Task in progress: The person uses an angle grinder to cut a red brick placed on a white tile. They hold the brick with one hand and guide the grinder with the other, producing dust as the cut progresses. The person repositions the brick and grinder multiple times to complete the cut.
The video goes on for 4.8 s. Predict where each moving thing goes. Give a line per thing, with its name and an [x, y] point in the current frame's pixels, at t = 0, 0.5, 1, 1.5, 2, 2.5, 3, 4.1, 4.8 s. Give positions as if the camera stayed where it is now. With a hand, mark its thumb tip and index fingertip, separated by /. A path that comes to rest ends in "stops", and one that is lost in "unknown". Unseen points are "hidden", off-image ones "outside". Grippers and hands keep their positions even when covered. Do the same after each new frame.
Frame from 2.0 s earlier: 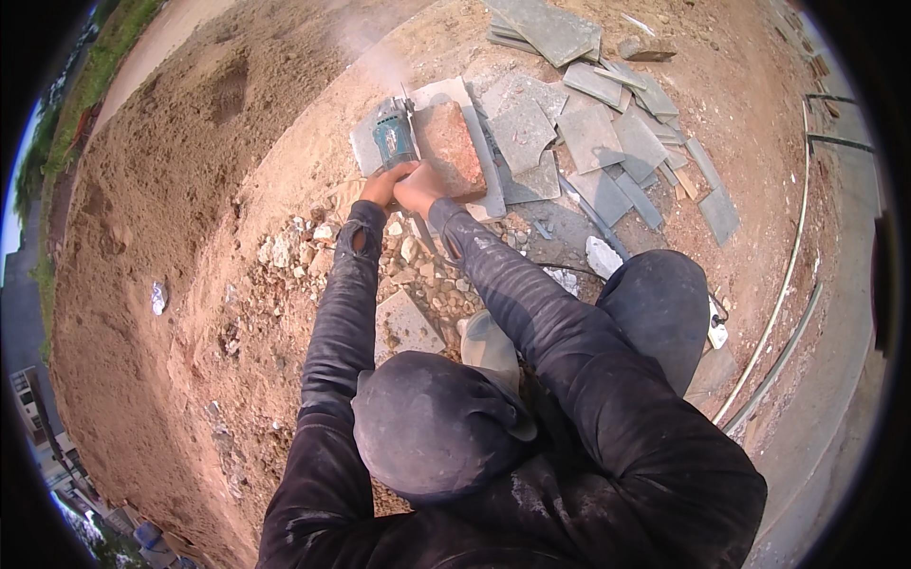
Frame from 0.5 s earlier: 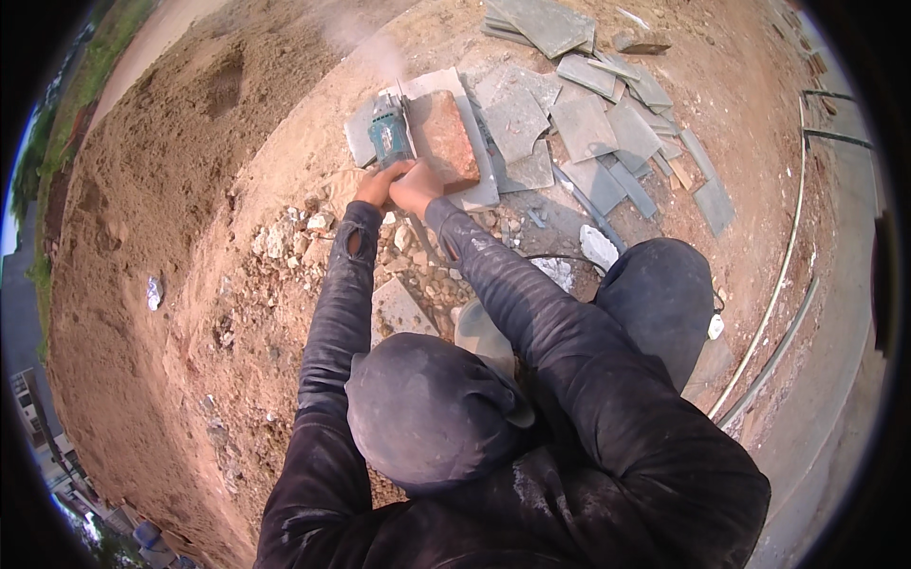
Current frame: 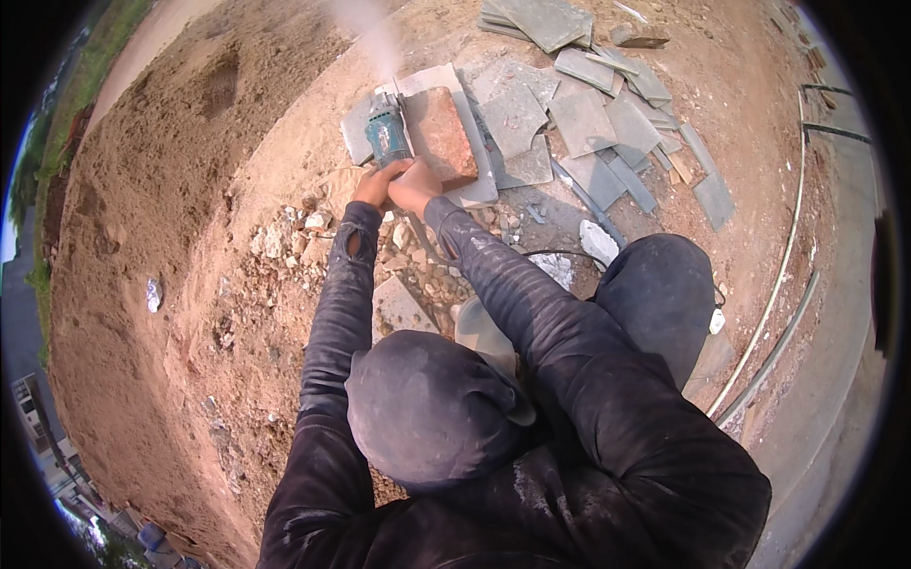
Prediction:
teal angle grinder: [387, 135] [387, 137] [389, 141] [391, 143] [390, 144] [387, 145] [390, 148] [391, 155] [394, 161]
left hand: [402, 160]/[407, 164] [401, 163]/[405, 167] [406, 168]/[403, 172] [406, 170]/[404, 174] [403, 170]/[401, 176] [400, 172]/[399, 177] [405, 175]/[404, 180] [407, 183]/[404, 185] [411, 190]/[407, 190]
right hand: [392, 178]/[412, 165] [391, 179]/[411, 169] [393, 185]/[412, 174] [394, 185]/[414, 173] [392, 187]/[412, 175] [389, 189]/[412, 176] [392, 191]/[414, 179] [396, 201]/[417, 185] [397, 207]/[421, 191]

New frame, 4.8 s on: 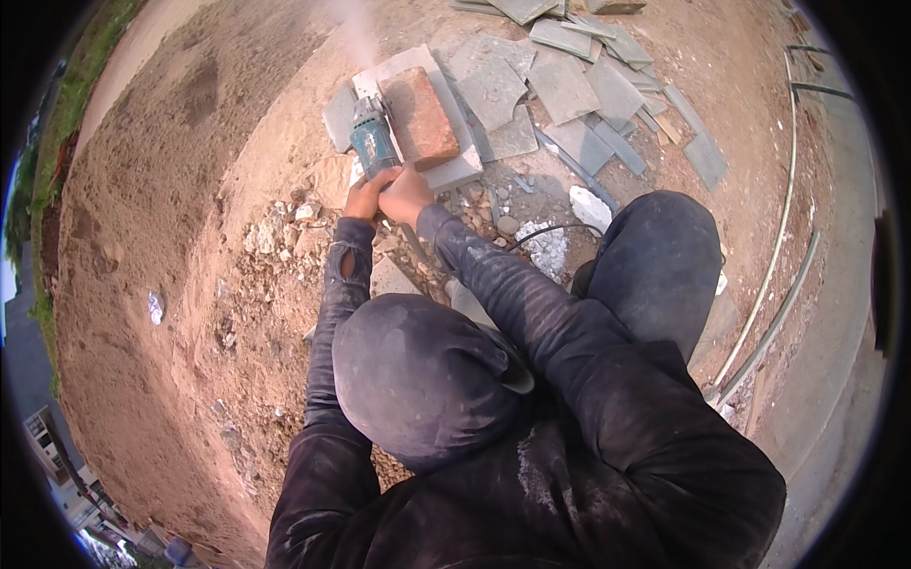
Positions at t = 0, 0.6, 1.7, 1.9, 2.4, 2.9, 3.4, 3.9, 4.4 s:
teal angle grinder: [374, 144] [375, 151] [377, 168] [379, 166] [383, 167] [383, 173] [383, 181] stops
left hand: [393, 170]/[390, 172] [392, 178]/[391, 180] [400, 195]/[400, 194] unknown
right hand: [381, 188]/[405, 170] [385, 194]/[404, 179] [388, 213]/[410, 194] [387, 211]/[410, 192] [388, 214]/[412, 196] [390, 220]/[413, 201] [392, 229]/[415, 208] stops

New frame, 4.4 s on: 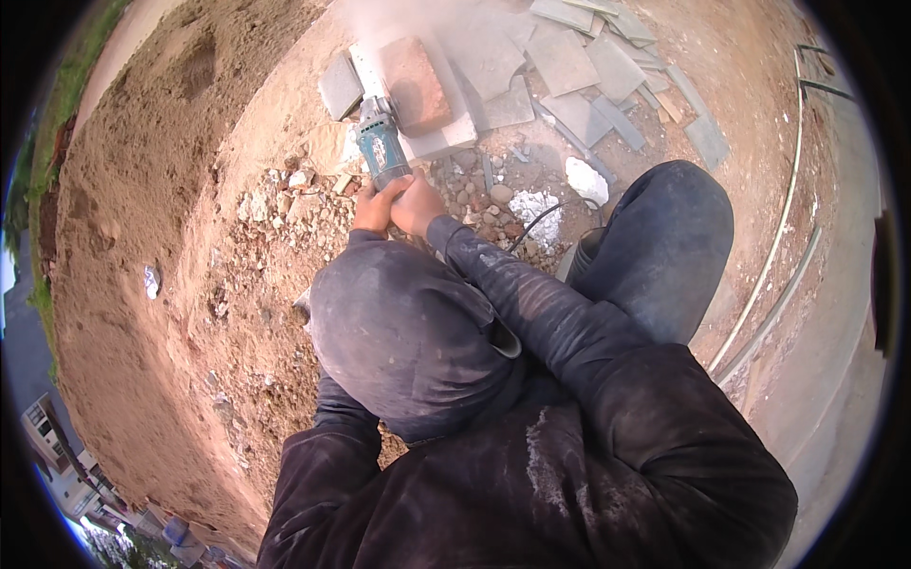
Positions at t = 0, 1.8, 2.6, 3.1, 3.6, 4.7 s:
teal angle grinder: [382, 148] [377, 144] [371, 126] [369, 114] [365, 103] [358, 88]
left hand: [403, 179]/[402, 175] [397, 172]/[396, 175] [389, 153]/[389, 156] [385, 139]/[387, 145] [379, 127]/[383, 130] [372, 106]/[378, 112]
right hand: [386, 194]/[412, 178] [377, 190]/[407, 172] [373, 170]/[400, 158] [370, 155]/[396, 144] [366, 144]/[391, 133] [359, 127]/[381, 118]

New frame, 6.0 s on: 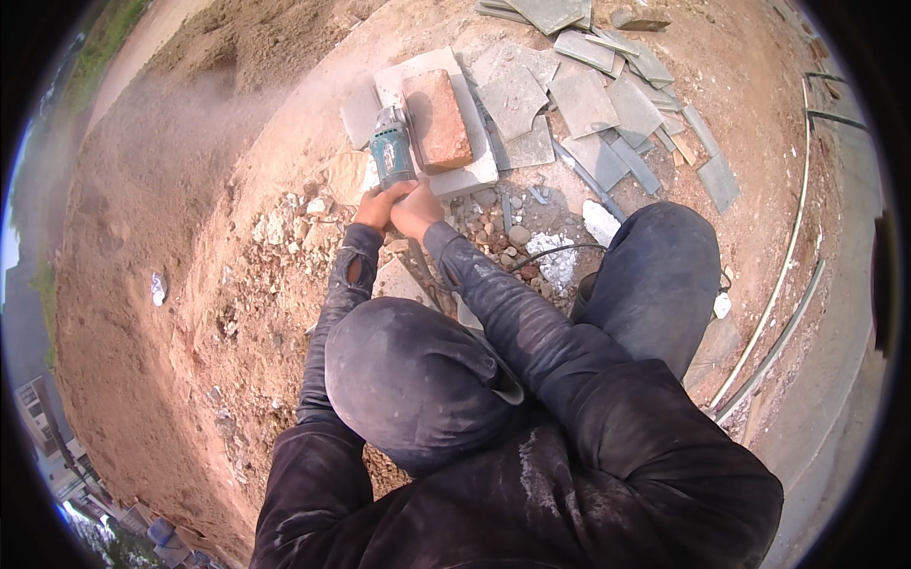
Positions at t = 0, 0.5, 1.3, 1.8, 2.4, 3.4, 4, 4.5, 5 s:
teal angle grinder: [391, 154] [393, 170] [398, 183] [397, 187] [397, 189] [391, 183] [379, 212] [396, 222] [414, 217]
left hand: [408, 184]/[404, 188] [410, 200]/[408, 202] [416, 220]/[412, 215] [416, 225]/[411, 217] [418, 225]/[411, 220] [410, 223]/[405, 214] [416, 226]/[418, 226] [431, 230]/[432, 224] [445, 224]/[451, 217]
right hand: [391, 197]/[415, 187] [395, 214]/[419, 203] [396, 234]/[424, 216] [396, 239]/[422, 224] [397, 239]/[423, 225] [393, 236]/[419, 215] [409, 264]/[423, 230] [431, 268]/[436, 224] [454, 259]/[454, 213]

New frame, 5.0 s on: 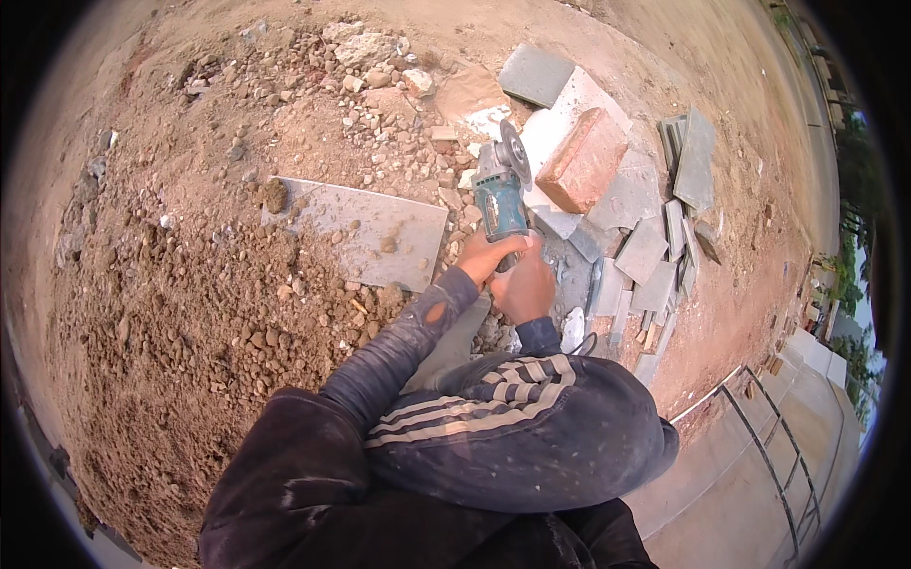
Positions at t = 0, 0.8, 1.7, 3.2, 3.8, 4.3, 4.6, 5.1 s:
teal angle grinder: [500, 199] [519, 210] [520, 202] [567, 174] [640, 223] [645, 218] [658, 241] [677, 272]
red brick: [582, 159] [582, 159] [582, 159] [582, 159] [588, 161] [587, 159] [601, 164] [622, 177]
left hand: [527, 240]/[522, 232] [539, 235]/[544, 239] [532, 224]/[537, 230] [553, 196]/[549, 200] [558, 161]/[544, 155] [571, 178]/[549, 151] [586, 210]/[569, 164] [576, 215]/[607, 190]
right hand: [493, 266]/[530, 234] [530, 274]/[549, 251] [519, 270]/[542, 242] [536, 242]/[572, 220] [599, 265]/[630, 256] [605, 264]/[629, 253] [617, 277]/[634, 268] [637, 298]/[650, 295]

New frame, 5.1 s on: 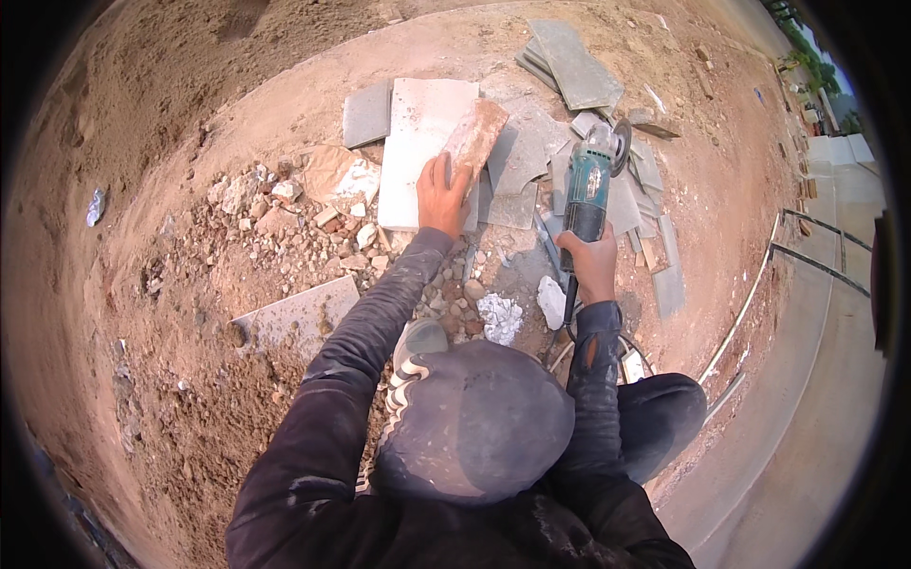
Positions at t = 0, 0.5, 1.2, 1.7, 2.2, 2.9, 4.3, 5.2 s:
teal angle grinder: [589, 182] [580, 180] [451, 197] [398, 210] [401, 201] [416, 207] [422, 200] [426, 202]
left hand: [469, 203]/[469, 164] [479, 206]/[455, 162] [463, 207]/[470, 210] [423, 227]/[423, 226] [413, 228]/[398, 225] [411, 236]/[405, 238] [422, 234]/[412, 234] [424, 234]/[419, 233]
right hand: [563, 237]/[580, 223] [555, 240]/[574, 224] [465, 273]/[494, 224] [414, 292]/[422, 243] [390, 277]/[405, 235] [398, 259]/[404, 237] [404, 253]/[408, 234] [413, 253]/[418, 233]

